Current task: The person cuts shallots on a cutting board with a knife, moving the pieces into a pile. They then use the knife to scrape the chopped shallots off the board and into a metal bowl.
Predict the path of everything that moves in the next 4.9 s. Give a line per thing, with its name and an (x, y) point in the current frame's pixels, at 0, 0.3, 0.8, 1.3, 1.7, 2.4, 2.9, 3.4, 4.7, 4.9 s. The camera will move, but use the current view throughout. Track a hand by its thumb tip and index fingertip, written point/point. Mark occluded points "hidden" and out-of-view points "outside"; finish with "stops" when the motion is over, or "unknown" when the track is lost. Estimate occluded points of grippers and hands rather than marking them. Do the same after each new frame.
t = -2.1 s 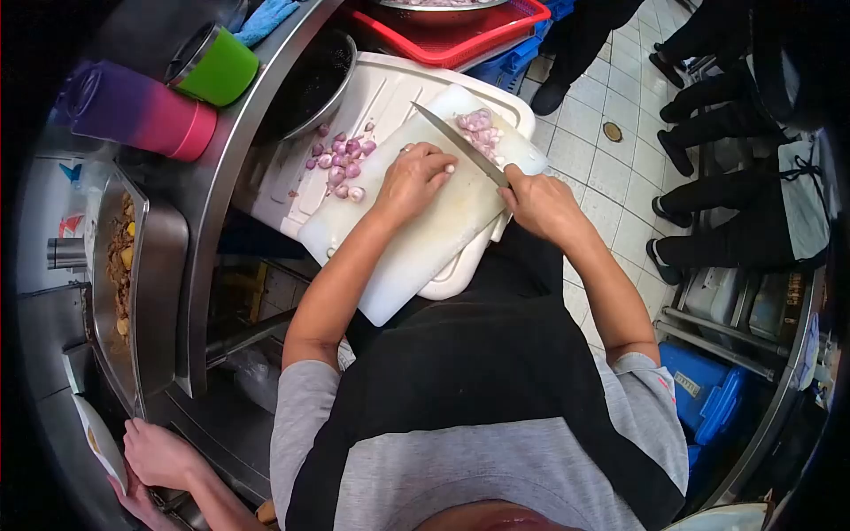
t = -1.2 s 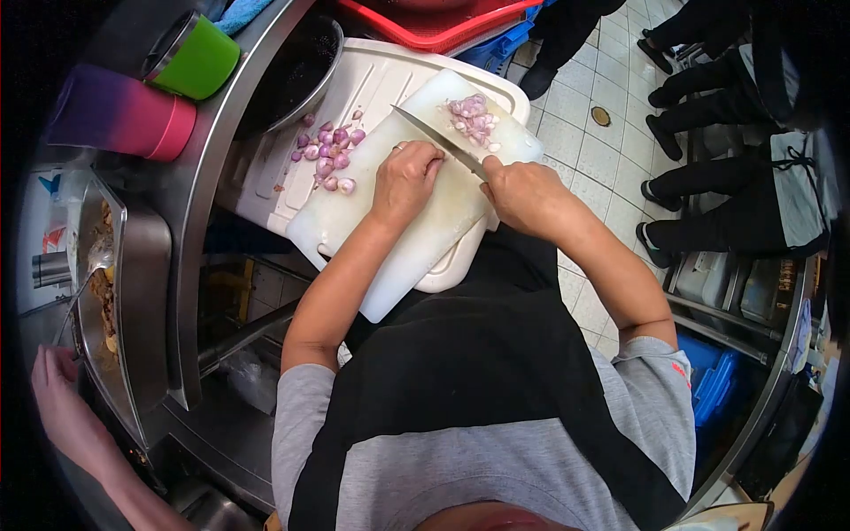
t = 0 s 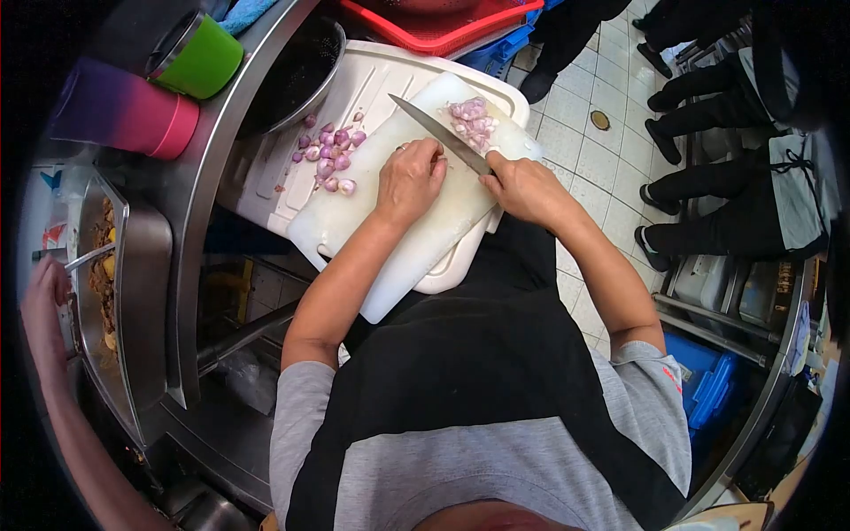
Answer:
kitchen knife: (460, 149) (453, 152) (453, 154) (452, 159) (458, 141) (481, 143) (460, 152) (453, 147) (443, 144) (438, 144)
small peeled shallot: (357, 115) (357, 115) (357, 115) (357, 115) (357, 115) (379, 111) (440, 153) stops
left hand: (440, 164)/(439, 155) (434, 162)/(437, 153) (436, 165)/(438, 160) (434, 166)/(434, 162) (435, 167)/(439, 160) (382, 110)/(383, 103) (437, 158)/(439, 150) stops
right hand: (485, 180)/(497, 173) (478, 183)/(492, 174) (475, 185)/(490, 174) (476, 193)/(490, 184) (481, 174)/(494, 164) (503, 180)/(515, 174) (492, 186)/(499, 176) (485, 176)/(494, 171) (467, 175)/(481, 167) (461, 176)/(477, 170)

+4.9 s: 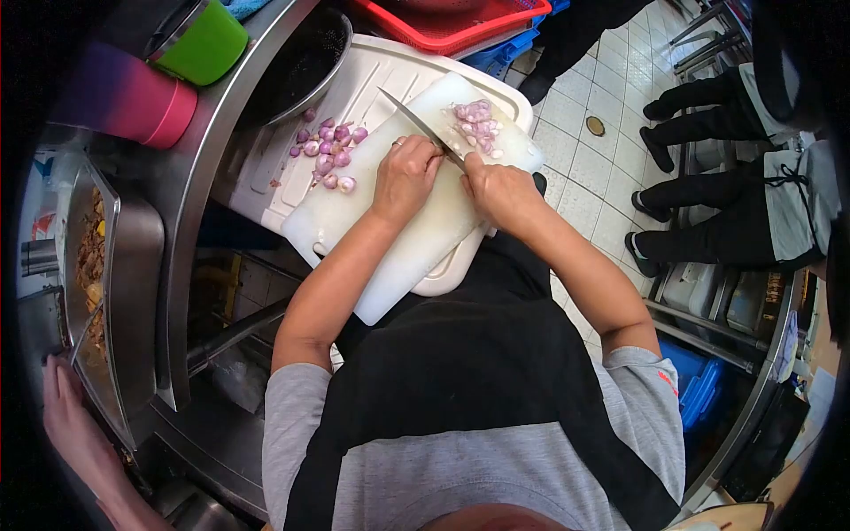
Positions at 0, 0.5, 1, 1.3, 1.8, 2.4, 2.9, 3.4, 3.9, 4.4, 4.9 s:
kitchen knife: (442, 145) (448, 150) (459, 133) (452, 174) (467, 165) (467, 180) (460, 176) (458, 174) (458, 174) (452, 171) (448, 169)
peeled purple shallot: (359, 134) (359, 134) (359, 134) (362, 132) (426, 162) (436, 166) (434, 167) stops
left hand: (439, 157)/(437, 153) (439, 158)/(437, 154) (404, 151)/(411, 140) (359, 133)/(366, 125) (427, 160)/(427, 149) (435, 171)/(432, 160) (429, 169)/(430, 160) stops
right hand: (465, 179)/(480, 173) (469, 183)/(484, 173) (481, 173)/(497, 167) (481, 207)/(495, 199) (494, 202)/(508, 194) (498, 223)/(514, 215) (496, 217)/(509, 211) (491, 218)/(505, 209) (489, 216)/(503, 207) (484, 213)/(497, 204) (477, 211)/(490, 201)

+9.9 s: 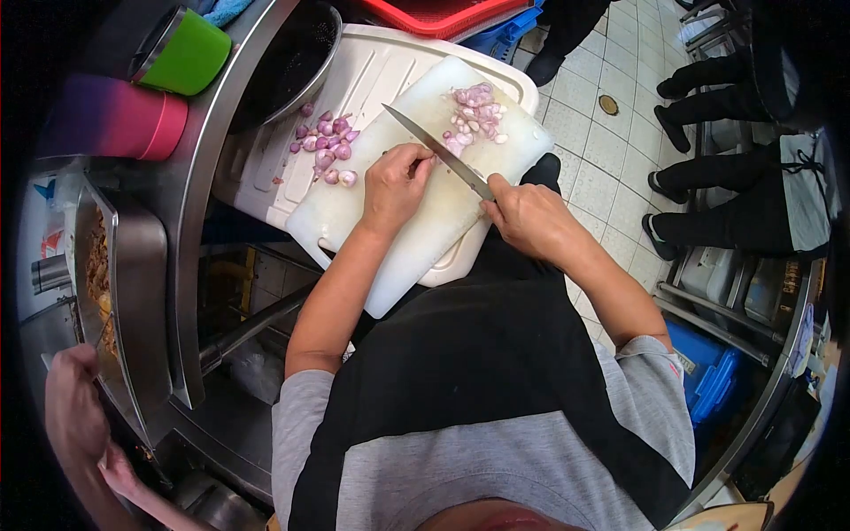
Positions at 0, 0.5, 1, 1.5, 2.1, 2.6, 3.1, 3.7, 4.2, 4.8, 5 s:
kitchen knife: (456, 163) (459, 169) (453, 164) (450, 161) (436, 142) (468, 143) (466, 144) (465, 142) (470, 164) (453, 153) (468, 164)
peeled purple shallot: hidden hidden hidden hidden hidden hidden (307, 110) (388, 122) (438, 154) stops
left hand: (428, 161)/(426, 156) (428, 162)/(425, 157) (431, 163)/(428, 159) (432, 162)/(430, 157) (442, 167)/(438, 162) (405, 131)/(405, 121) (304, 122)/(313, 100) (385, 137)/(388, 112) (433, 159)/(435, 145) stops
right hand: (485, 207)/(505, 200) (488, 211)/(507, 202) (492, 205)/(507, 196) (490, 204)/(504, 194) (466, 174)/(481, 165) (501, 184)/(517, 176) (498, 179)/(511, 173) (496, 183)/(509, 174) (502, 204)/(517, 193) (484, 191)/(499, 183) (500, 207)/(516, 197)

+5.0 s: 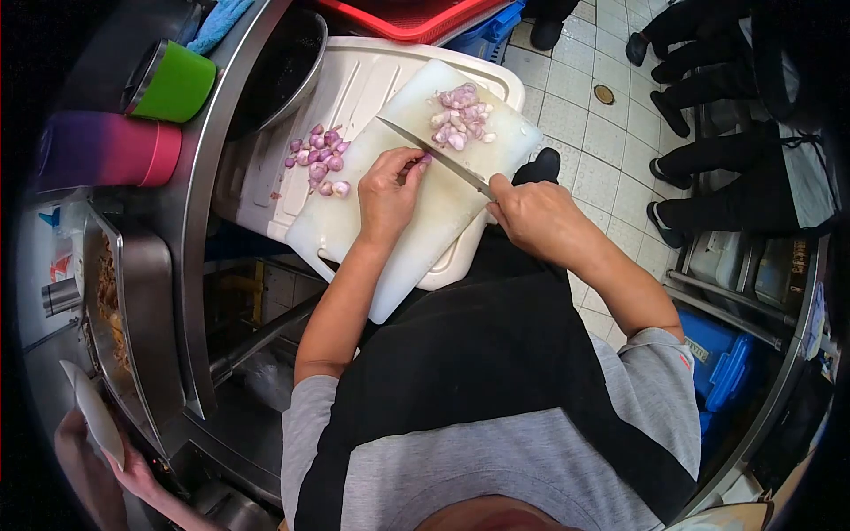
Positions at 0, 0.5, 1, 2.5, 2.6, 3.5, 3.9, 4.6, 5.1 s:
right hand: (489, 207)/(505, 195) (483, 204)/(499, 193) (481, 203)/(498, 193) (478, 205)/(496, 194) (486, 211)/(506, 202) (472, 187)/(488, 178) (477, 201)/(495, 190) (475, 199)/(488, 185) (475, 183)/(490, 173)

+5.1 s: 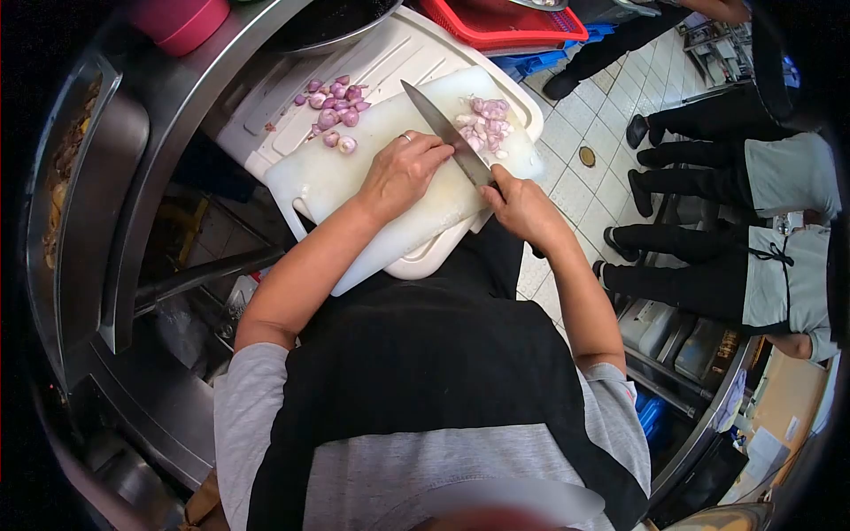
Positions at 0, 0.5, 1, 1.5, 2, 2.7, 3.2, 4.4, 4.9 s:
kitchen knife: (464, 153) (456, 157) (452, 153) (458, 157) (459, 162) (450, 189) (479, 157) (458, 157) (453, 152)
peeled purple shallot: hidden hidden hidden hidden hidden (299, 98) (348, 87) (444, 156) (443, 157)
left hand: (439, 159)/(447, 153) (440, 160)/(441, 158) (439, 159)/(440, 157) (439, 160)/(440, 159) (438, 160)/(439, 159) (296, 98)/(300, 84) (347, 94)/(348, 86) (441, 161)/(442, 156) (439, 161)/(440, 157)
right hand: (480, 189)/(495, 186) (475, 200)/(493, 194) (472, 193)/(487, 188) (481, 192)/(498, 188) (476, 205)/(493, 199) (480, 228)/(497, 221) (500, 195)/(511, 191) (480, 203)/(491, 198) (478, 197)/(488, 194)

